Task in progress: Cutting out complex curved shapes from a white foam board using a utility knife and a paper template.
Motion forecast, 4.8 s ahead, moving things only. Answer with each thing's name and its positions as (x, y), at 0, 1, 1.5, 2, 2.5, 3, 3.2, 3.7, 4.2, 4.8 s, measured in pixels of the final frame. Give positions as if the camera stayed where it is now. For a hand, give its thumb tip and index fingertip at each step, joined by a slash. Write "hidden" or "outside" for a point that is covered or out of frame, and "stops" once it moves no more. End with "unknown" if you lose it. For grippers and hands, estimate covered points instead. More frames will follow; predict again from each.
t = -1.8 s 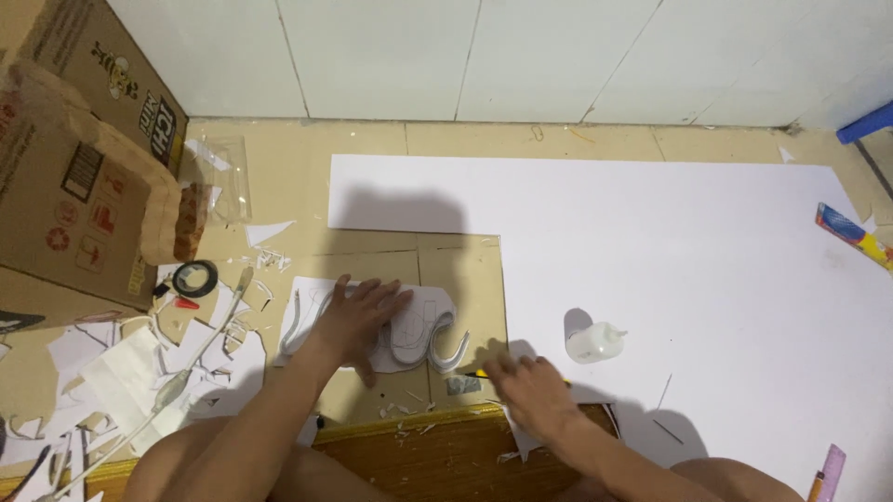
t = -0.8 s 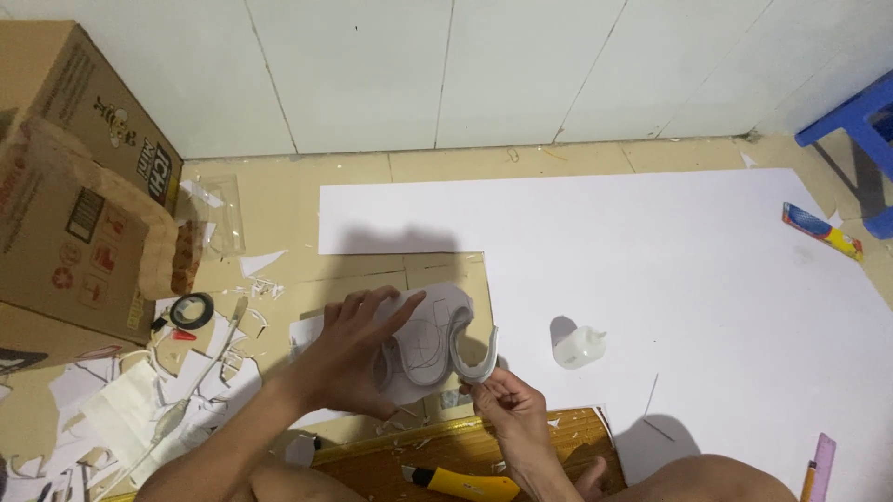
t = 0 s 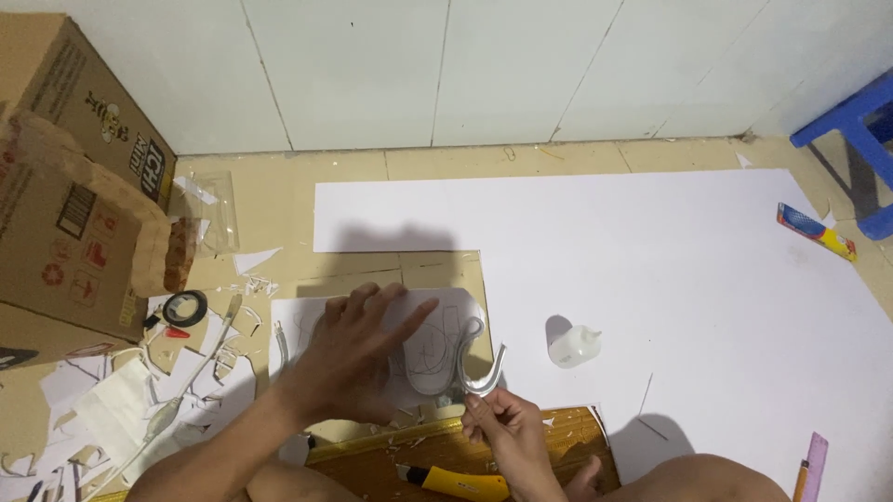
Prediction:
white foam board piece with raised curved strips: (382, 351) (362, 354) (359, 356) (358, 356) (359, 356) (360, 354) (363, 341) (357, 332) stops
yellow and black utility knife: (455, 481) (445, 484) (455, 376) (440, 375) (442, 381) (450, 384) (442, 390) (420, 404) (423, 405) (419, 397)
left hand: (401, 410)/(431, 304) (363, 411)/(402, 316) (377, 411)/(380, 312) (382, 412)/(382, 313) (378, 410)/(382, 313) (378, 410)/(384, 313) (366, 398)/(395, 309) (340, 386)/(396, 313) (339, 383)/(394, 312) (332, 376)/(397, 311)
right hand: (470, 402)/(464, 414) (451, 490)/(455, 475) (467, 398)/(448, 381) (451, 395)/(441, 384) (445, 396)/(440, 389) (457, 396)/(445, 385) (453, 401)/(435, 389) (434, 421)/(414, 399) (434, 421)/(418, 393) (439, 407)/(411, 386)

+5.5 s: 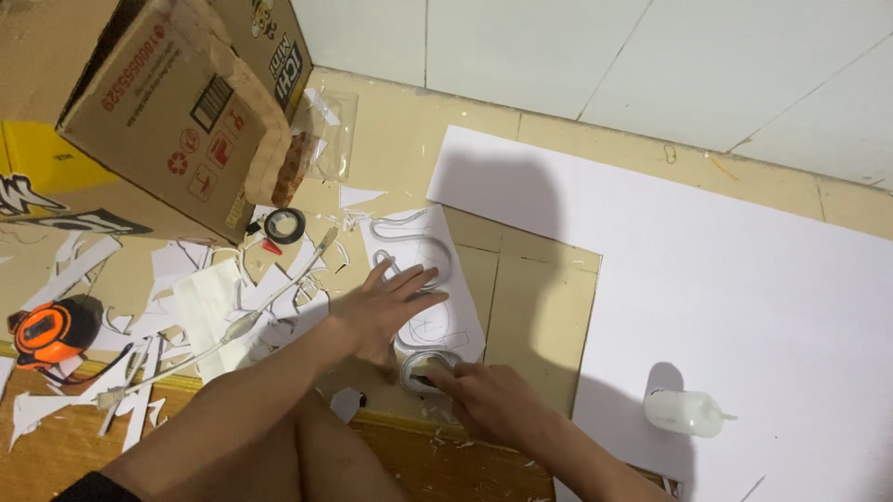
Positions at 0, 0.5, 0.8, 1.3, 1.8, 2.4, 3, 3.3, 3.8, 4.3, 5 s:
white foam board piece with raised curved strips: (423, 296) (424, 295) (423, 295) (423, 296) (428, 299) (435, 311) (451, 312) stops
yellow and black utility knife: (449, 389) (450, 391) (454, 387) (508, 438) (533, 481) (545, 483) stops
left hand: (382, 378)/(443, 294) (379, 370)/(442, 293) (382, 378)/(440, 294) (401, 348)/(428, 274) (390, 395)/(388, 348) (393, 380)/(407, 371) (410, 373)/(420, 370) (409, 375)/(421, 371) (413, 376)/(426, 375) stops
right hand: (463, 397)/(432, 370) (454, 406)/(436, 377) (463, 406)/(443, 384) (504, 449)/(488, 417) (492, 444)/(488, 423) (446, 414)/(443, 411) (452, 399)/(442, 386) (432, 388)/(423, 378) (433, 390)/(426, 379) (431, 388)/(427, 373) (434, 385)/(433, 374)

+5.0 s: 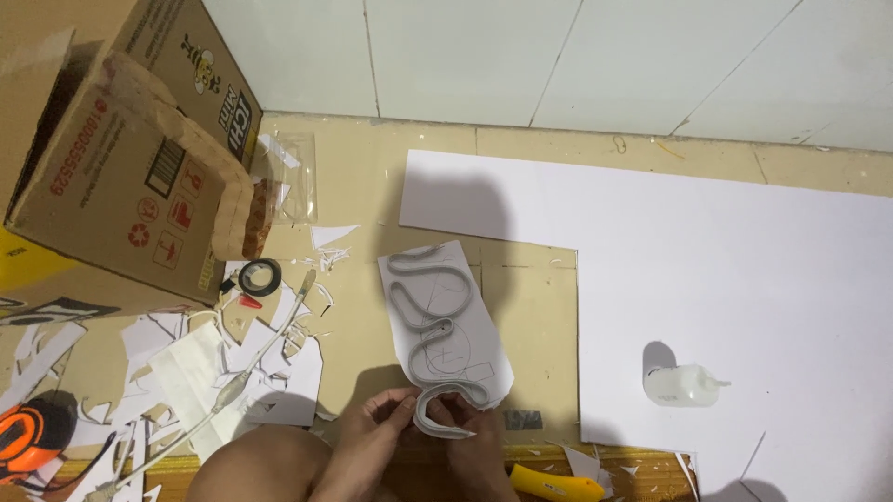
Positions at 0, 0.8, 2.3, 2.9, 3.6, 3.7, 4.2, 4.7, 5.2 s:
yellow and black utility knife: (553, 484) (553, 484) (553, 484) (523, 452) (467, 429) (469, 431) (470, 425) (477, 424) (484, 422)
left hand: (411, 403)/(424, 402) (412, 397)/(422, 396) (388, 409)/(408, 368) (417, 423)/(438, 378) (426, 418)/(440, 375) (425, 417)/(439, 376) (425, 416)/(438, 375) (423, 415)/(439, 375) (422, 427)/(438, 377)
right hand: (432, 407)/(429, 397) (441, 401)/(447, 378) unknown

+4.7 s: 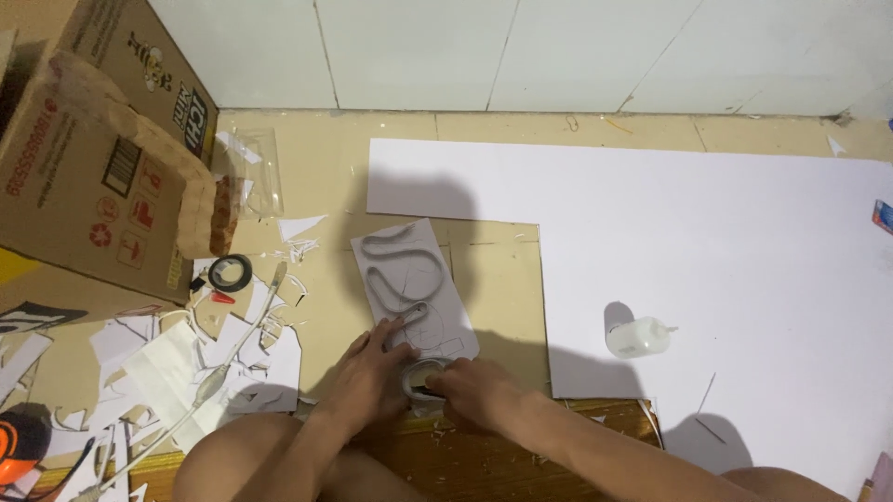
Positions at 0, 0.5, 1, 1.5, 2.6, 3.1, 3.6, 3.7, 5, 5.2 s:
white foam board piece with raised curved strips: (414, 304) (414, 304) (414, 302) (413, 304) (419, 331) (416, 323) stops
yellow and black utility knife: (448, 395) (455, 393) (479, 394) (504, 401) hidden hidden (475, 480) (475, 480) hidden hidden
left hand: (400, 396)/(412, 356) (400, 407)/(412, 358) (406, 402)/(412, 358) (401, 403)/(410, 358) (399, 434)/(389, 344) (365, 425)/(365, 398) (372, 408)/(379, 408) (374, 412)/(382, 417) (366, 406)/(377, 407) (370, 405)/(380, 407)
right hand: (459, 400)/(440, 393) (468, 397)/(441, 386) (487, 395)/(449, 383) (506, 398)/(467, 387) (410, 420)/(402, 423) (396, 408)/(389, 417) (398, 413)/(389, 422) (400, 416)/(391, 424) (413, 415)/(415, 421) (412, 414)/(416, 422)

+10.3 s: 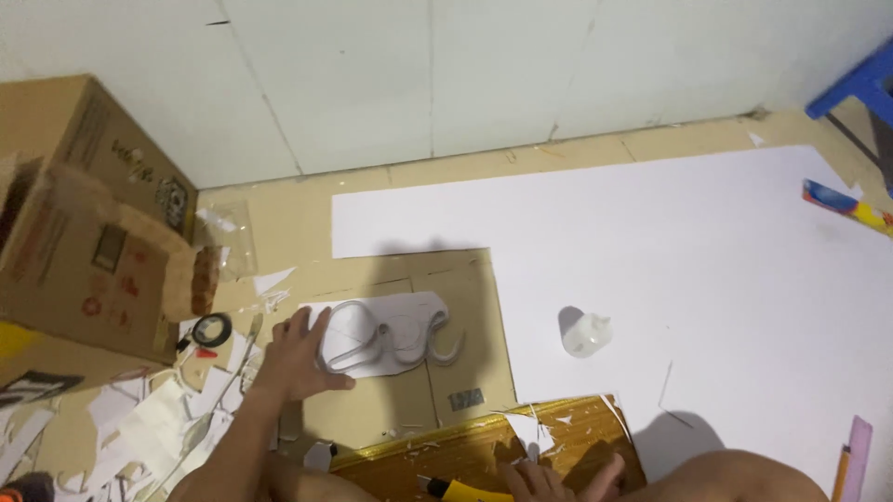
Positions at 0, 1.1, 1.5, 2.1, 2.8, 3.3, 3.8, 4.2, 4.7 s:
yellow and black utility knife: (472, 492) (436, 372) (412, 347) (409, 342) (409, 341) (413, 340) (419, 343) (420, 347) (423, 361)
left hand: (349, 387)/(326, 311) (393, 353)/(362, 318) (393, 359)/(381, 315) (392, 357)/(386, 317) (390, 356)/(388, 321) (387, 351)/(384, 320) (389, 352)/(385, 322) stops
right hand: (514, 491)/(503, 470) (436, 391)/(434, 361) (418, 364)/(405, 337) (413, 354)/(401, 330) (415, 355)/(404, 335) (420, 353)/(402, 337) (427, 354)/(407, 343) (427, 361)/(411, 342) (427, 372)/(416, 349)

